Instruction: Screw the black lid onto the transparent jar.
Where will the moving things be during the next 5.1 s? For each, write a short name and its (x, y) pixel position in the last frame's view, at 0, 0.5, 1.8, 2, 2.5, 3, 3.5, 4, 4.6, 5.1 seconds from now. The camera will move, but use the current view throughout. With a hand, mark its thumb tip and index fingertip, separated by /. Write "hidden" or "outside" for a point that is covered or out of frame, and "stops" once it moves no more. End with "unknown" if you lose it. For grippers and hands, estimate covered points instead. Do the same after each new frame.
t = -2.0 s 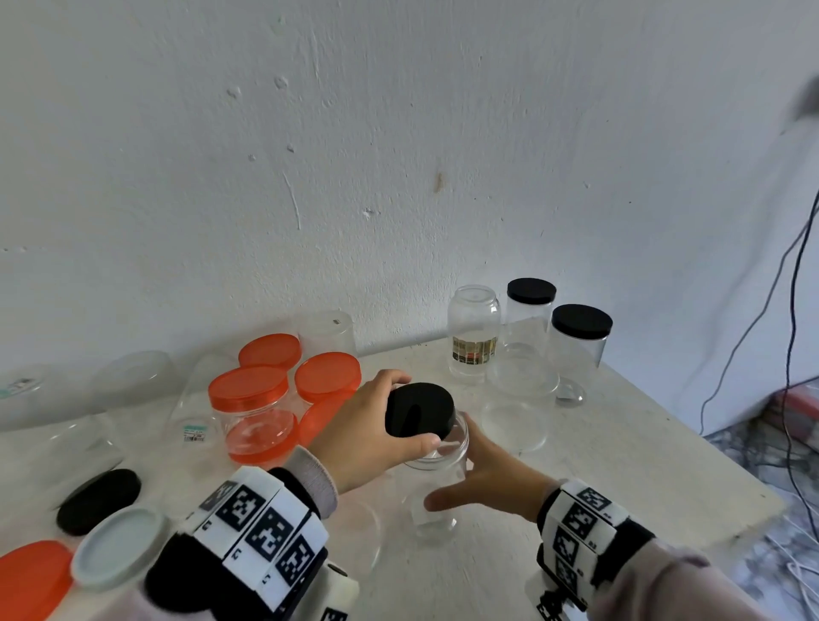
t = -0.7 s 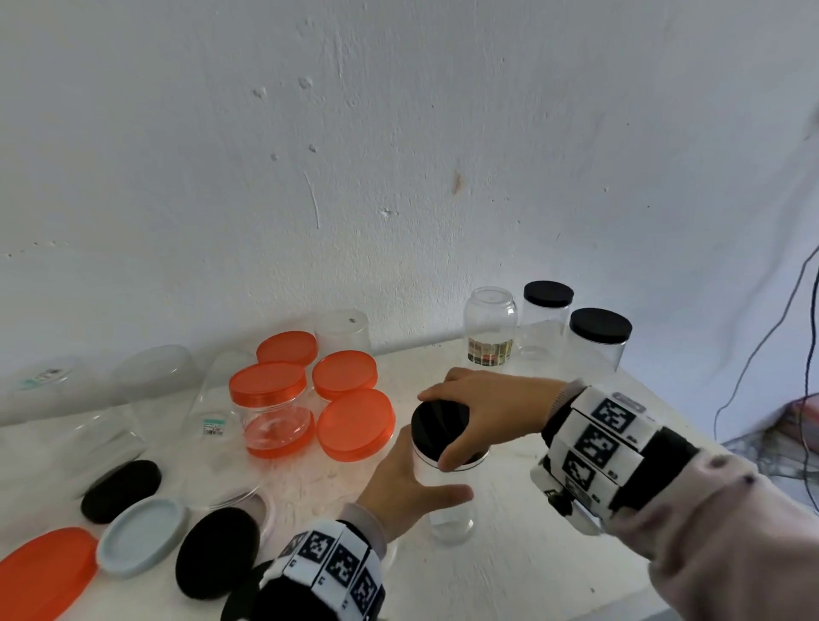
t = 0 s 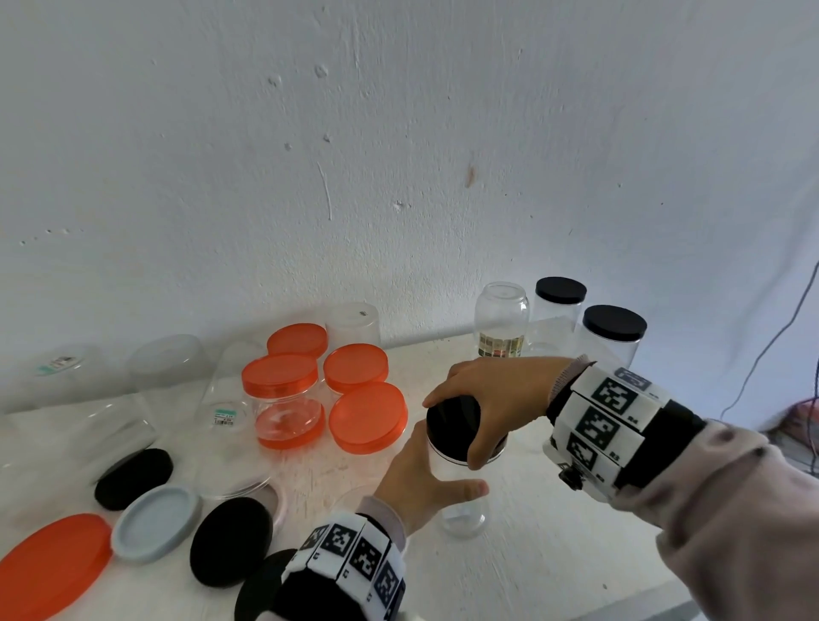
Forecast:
right hand: (459, 461)/(417, 400) (426, 457)/(440, 403) (445, 463)/(428, 395) (442, 462)/(433, 403) (451, 466)/(418, 400) (423, 449)/(439, 399) (442, 464)/(419, 400) (447, 465)/(415, 411) (439, 461)/(422, 406) (441, 462)/(424, 407)

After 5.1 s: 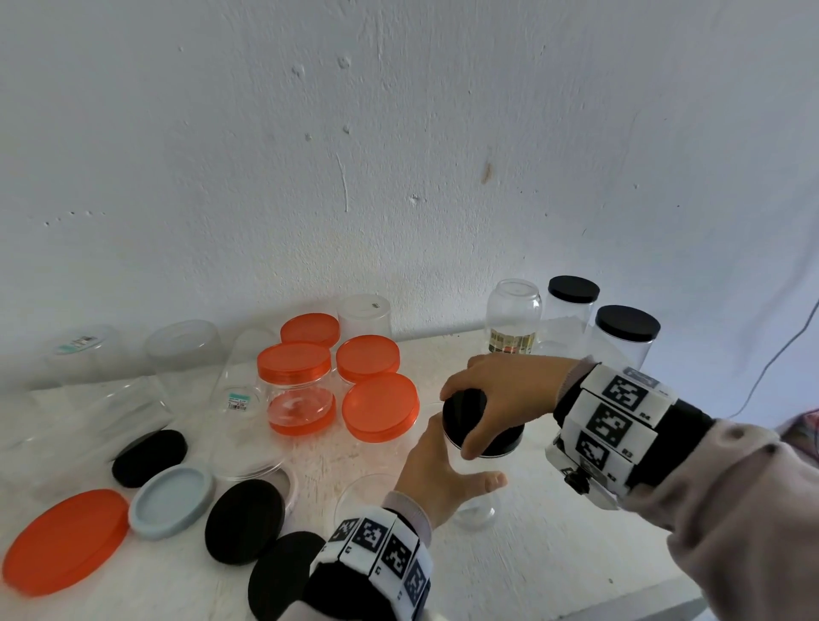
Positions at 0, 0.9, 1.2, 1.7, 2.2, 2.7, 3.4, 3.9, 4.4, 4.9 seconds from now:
right hand: (454, 452)/(438, 398) (466, 463)/(429, 398) (441, 446)/(445, 394) (447, 453)/(439, 396) (444, 449)/(443, 394) (448, 447)/(441, 392) (446, 450)/(435, 392) (445, 450)/(437, 389) (454, 456)/(434, 388) (450, 449)/(436, 389)

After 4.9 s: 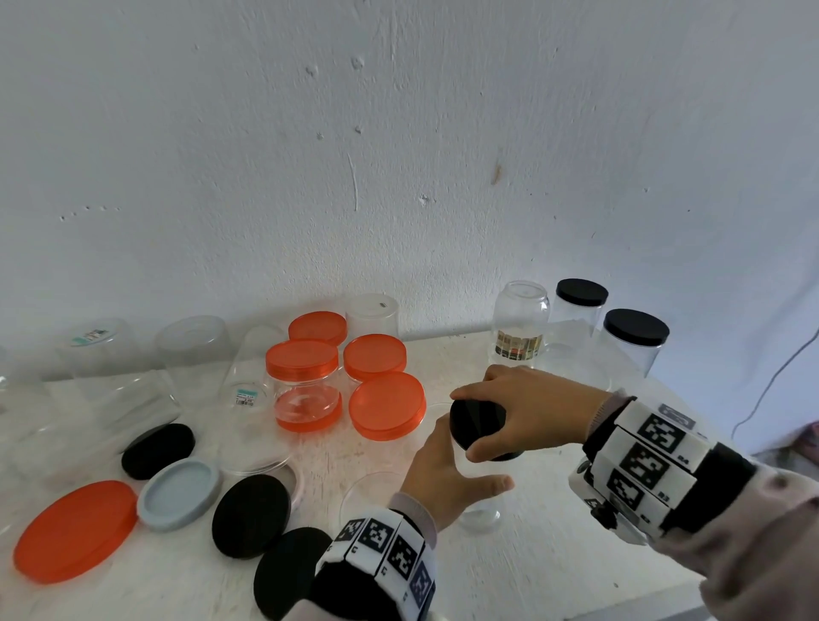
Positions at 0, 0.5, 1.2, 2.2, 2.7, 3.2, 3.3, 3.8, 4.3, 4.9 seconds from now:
black lid: (484, 426) (484, 418) (487, 420) (449, 302) (448, 290) stops
transparent jar: (482, 484) (483, 479) (479, 479) (445, 338) (445, 327) stops
transparent jar with printed label: (521, 325) (521, 325) (521, 325) (521, 325) (521, 325) (521, 325) (521, 325) (521, 325) (501, 326) (509, 298)
pale blue-grey lid: (179, 494) (179, 494) (179, 494) (179, 494) (179, 494) (179, 494) (179, 494) (179, 494) (179, 494) (189, 479)
left hand: (512, 475)/(473, 411) (511, 471)/(475, 412) (429, 515)/(419, 466) (392, 521)/(396, 471) (388, 550)/(378, 537) (385, 487)/(365, 539) (399, 528)/(394, 516) (382, 525)/(385, 479) (310, 487)/(310, 449) (218, 474)/(188, 459)
right hand: (458, 448)/(443, 389) (455, 435)/(448, 382) (461, 437)/(456, 384) (428, 319)/(454, 296) (428, 302)/(460, 284) (435, 301)/(458, 284) (436, 304)/(455, 286) (498, 308)/(514, 290) (491, 313)/(518, 286) (498, 284)/(547, 260)

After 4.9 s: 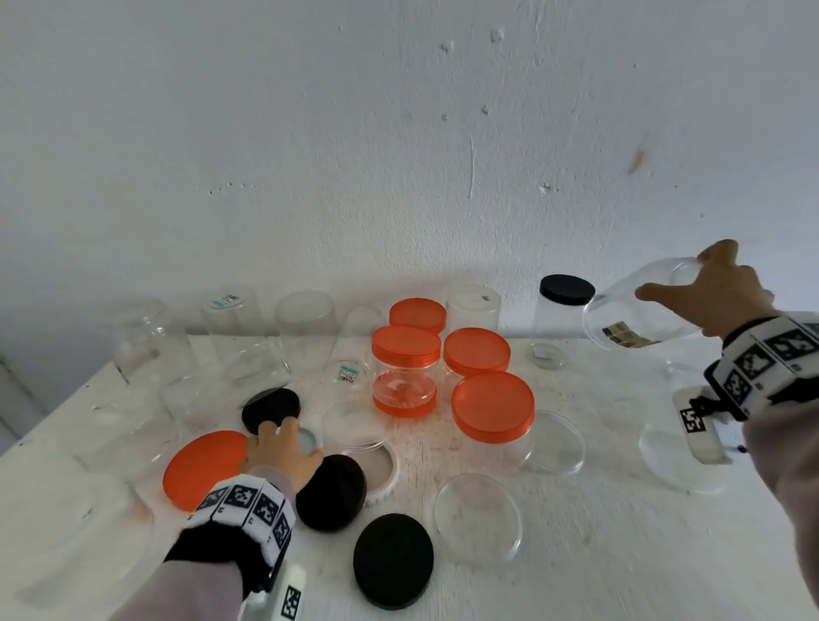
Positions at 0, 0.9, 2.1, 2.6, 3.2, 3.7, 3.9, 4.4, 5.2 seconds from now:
transparent jar with printed label: (646, 307) (572, 402) (574, 439) (572, 460) (601, 501) (610, 517) (608, 517) (605, 521) (602, 524)
pale blue-grey lid: (297, 443) (293, 409) (438, 389) (498, 388) (563, 406) (614, 442) (616, 444) (606, 444) (602, 454)
left hand: (322, 444)/(296, 424) (317, 421)/(265, 392) (462, 353)/(444, 350) (536, 372)/(501, 342) (608, 432)/(553, 355) (653, 486)/(601, 380) (654, 496)/(604, 379) (616, 534)/(548, 400) (606, 528)/(569, 429)
right hand: (637, 290)/(704, 267) (627, 424)/(608, 421) (585, 470)/(565, 448) (572, 550)/(563, 446) (590, 550)/(575, 436) (598, 553)/(578, 425) (595, 548)/(578, 426) (597, 485)/(554, 366) (576, 499)/(546, 409)

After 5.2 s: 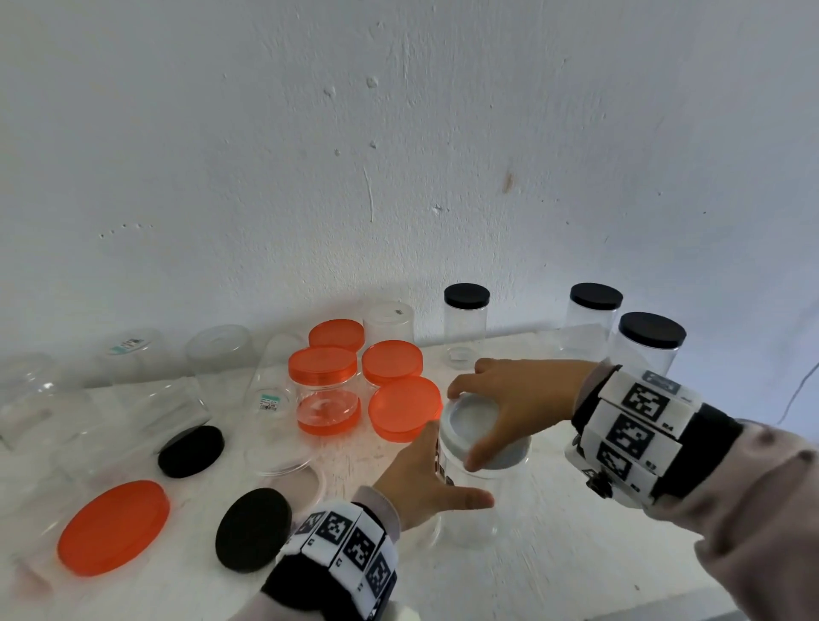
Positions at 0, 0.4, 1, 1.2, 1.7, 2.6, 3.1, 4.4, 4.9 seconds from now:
transparent jar with printed label: (477, 487) (477, 488) (476, 488) (476, 488) (469, 490) (262, 501) (144, 468) (215, 379) (255, 370)
pale blue-grey lid: (482, 430) (481, 432) (479, 431) (478, 431) (468, 436) (241, 443) (113, 424) (198, 338) (245, 332)
transparent jar with teal sticker: (275, 374) (275, 374) (275, 374) (275, 374) (275, 374) (275, 374) (271, 369) (296, 314) (379, 356)
left hand: (495, 493)/(464, 416) (496, 493)/(461, 415) (497, 493)/(461, 415) (495, 493)/(462, 415) (495, 504)/(462, 417) (286, 518)/(256, 431) (194, 477)/(137, 434) (248, 379)/(207, 360) (278, 366)/(233, 354)
right hand: (462, 471)/(441, 401) (479, 472)/(432, 399) (469, 471)/(436, 399) (466, 474)/(435, 398) (447, 472)/(431, 392) (301, 401)/(289, 380) (231, 388)/(255, 368) (279, 292)/(291, 284) (391, 348)/(379, 353)

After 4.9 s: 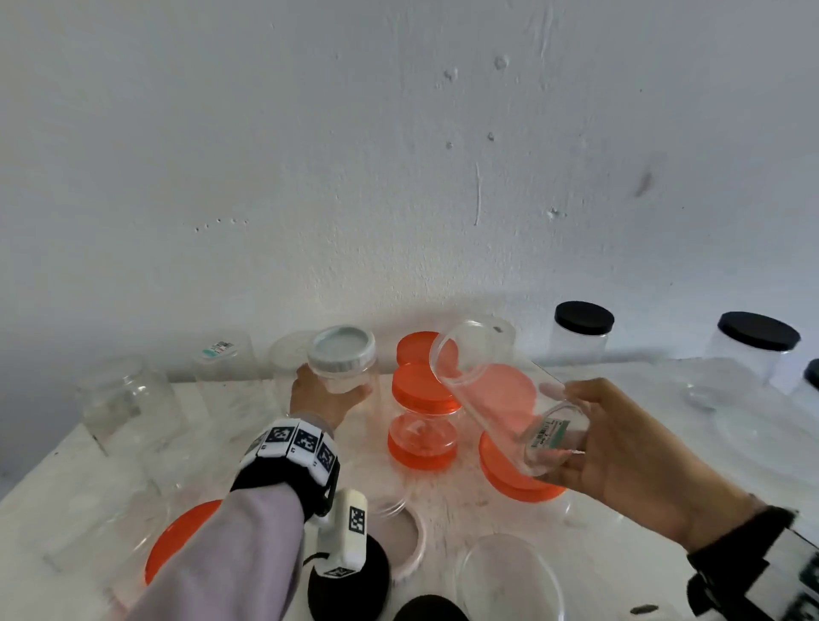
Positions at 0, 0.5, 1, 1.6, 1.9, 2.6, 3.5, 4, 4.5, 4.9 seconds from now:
transparent jar with teal sticker: (507, 396) (527, 466) (540, 490) (613, 524) (624, 537) (638, 576) (627, 584) (632, 585) (644, 593) (631, 582)
black lid: (349, 580) (349, 580) (356, 584) (461, 536) (643, 514) (707, 535) (680, 546) stops
left hand: (372, 386)/(321, 366) (369, 428)/(312, 400) (402, 576)/(341, 517) (495, 532)/(455, 452) (691, 544)/(614, 490) (736, 580)/(661, 449) outside/(628, 494) (680, 617)/(624, 499) outside/(637, 503) (687, 620)/(615, 491)
right hand: (558, 402)/(528, 401) (606, 555)/(523, 504) (591, 534)/(540, 504) outside/(615, 511) outside/(624, 512) (665, 619)/(662, 496) (668, 595)/(586, 472) (669, 598)/(595, 483) (619, 564)/(617, 487) (644, 583)/(597, 477)

